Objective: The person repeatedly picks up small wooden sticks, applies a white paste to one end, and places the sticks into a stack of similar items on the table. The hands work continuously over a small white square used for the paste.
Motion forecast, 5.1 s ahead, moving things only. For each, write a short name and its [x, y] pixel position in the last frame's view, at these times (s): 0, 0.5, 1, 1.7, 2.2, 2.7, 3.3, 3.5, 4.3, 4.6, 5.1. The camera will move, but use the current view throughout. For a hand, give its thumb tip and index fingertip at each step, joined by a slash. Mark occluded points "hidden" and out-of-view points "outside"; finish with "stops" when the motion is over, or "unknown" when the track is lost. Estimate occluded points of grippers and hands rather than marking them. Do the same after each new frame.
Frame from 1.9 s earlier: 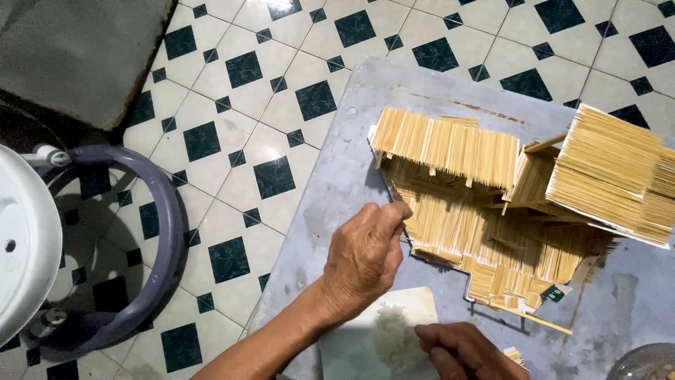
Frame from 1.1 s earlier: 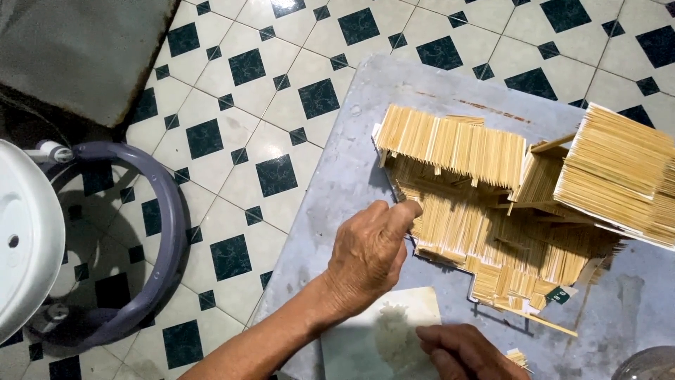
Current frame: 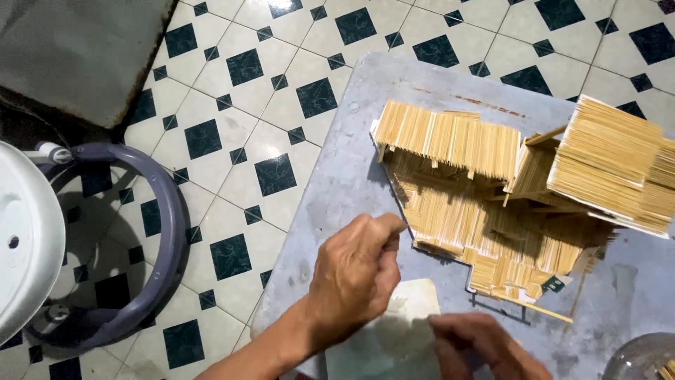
left hand: [377, 245]/[399, 234] [390, 367]/[433, 368] outside outside outside outside outside [372, 337]/[382, 338] [364, 282]/[378, 274] [347, 296]/[361, 288] outside
right hand: [439, 335]/[426, 328] [460, 377]/[456, 371] outside outside outside outside outside outside outside outside outside

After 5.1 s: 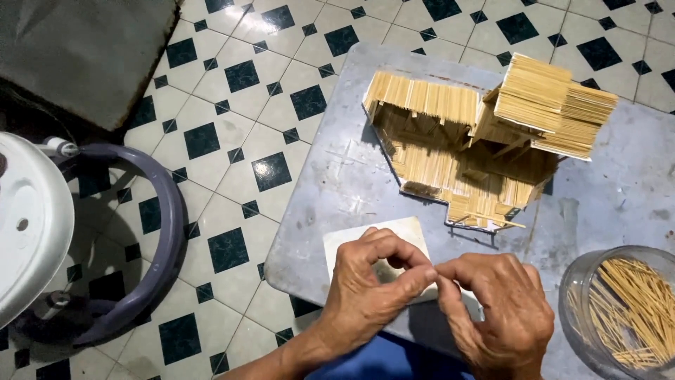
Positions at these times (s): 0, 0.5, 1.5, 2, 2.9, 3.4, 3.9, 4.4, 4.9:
tiny wooden stick piece: [436, 273] hidden hidden hidden [400, 172] hidden hidden hidden hidden
left hand: [430, 269]/[426, 273] [395, 205]/[395, 218] [395, 166]/[391, 170] [398, 167]/[392, 167] [391, 173]/[391, 171] [375, 174]/[394, 156] [379, 185]/[400, 161] [387, 189]/[403, 162] [387, 191]/[399, 150]
right hand: [446, 269]/[441, 272] [453, 240]/[451, 222] [436, 226]/[426, 222] [438, 226]/[428, 223] [441, 228]/[429, 224] [442, 227]/[430, 223] [442, 231]/[434, 225] [442, 230]/[432, 227] [442, 234]/[431, 229]

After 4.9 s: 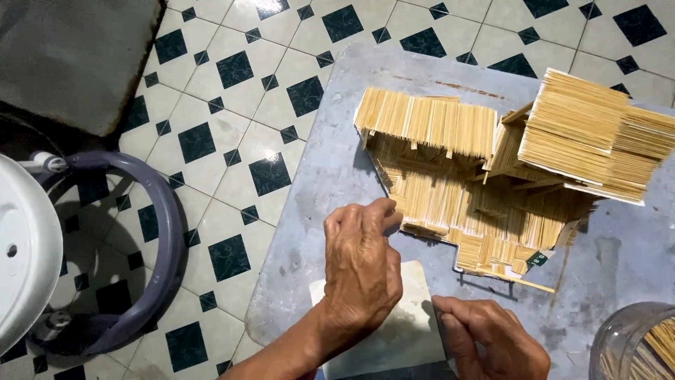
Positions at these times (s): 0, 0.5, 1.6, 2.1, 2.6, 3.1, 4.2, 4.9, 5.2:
left hand: [378, 253]/[392, 206] [375, 254]/[392, 204] [376, 251]/[382, 193] [377, 246]/[387, 191] [377, 250]/[378, 194] [381, 251]/[382, 195] [387, 211]/[382, 220] [384, 214]/[385, 225] [388, 211]/[381, 226]
right hand: [447, 313]/[433, 303] [446, 313]/[432, 302] [446, 317]/[435, 303] [446, 318]/[434, 306] [447, 320]/[434, 309] [449, 321]/[435, 311] [453, 317]/[439, 310] [457, 322]/[444, 311] [458, 326]/[445, 317]

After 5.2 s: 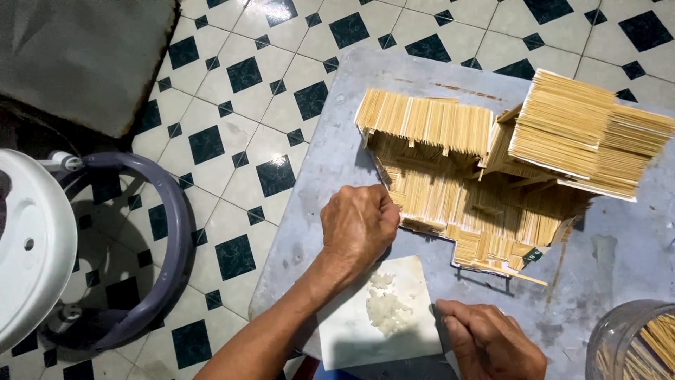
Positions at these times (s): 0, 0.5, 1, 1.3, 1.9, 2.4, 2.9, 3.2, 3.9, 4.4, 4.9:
left hand: [387, 207]/[380, 221] [383, 207]/[382, 222] [382, 211]/[383, 224] [383, 209]/[383, 225] [383, 207]/[382, 225] [379, 206]/[377, 218] [378, 207]/[375, 217] [378, 207]/[376, 217] [376, 208]/[376, 218] [378, 208]/[376, 217] [373, 220]/[380, 232]
right hand: [452, 315]/[439, 307] [449, 316]/[437, 306] [447, 312]/[435, 302] [448, 311]/[436, 302] [456, 251]/[427, 185] [423, 241]/[396, 165] [409, 239]/[388, 174] [406, 243]/[389, 171] [407, 235]/[390, 169] [419, 231]/[397, 173] [415, 245]/[424, 197]

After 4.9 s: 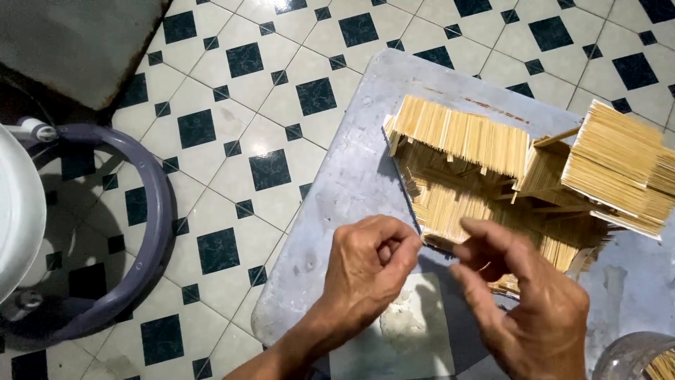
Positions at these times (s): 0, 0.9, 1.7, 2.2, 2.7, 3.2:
left hand: [410, 237]/[416, 250] [432, 282]/[440, 292] [421, 219]/[415, 237] [425, 221]/[413, 237] [421, 216]/[413, 242] [416, 224]/[410, 244]
right hand: [454, 267]/[474, 219] [475, 308]/[482, 287] [489, 359]/[478, 323] [492, 372]/[485, 329] [475, 373]/[480, 336] [469, 371]/[473, 343]

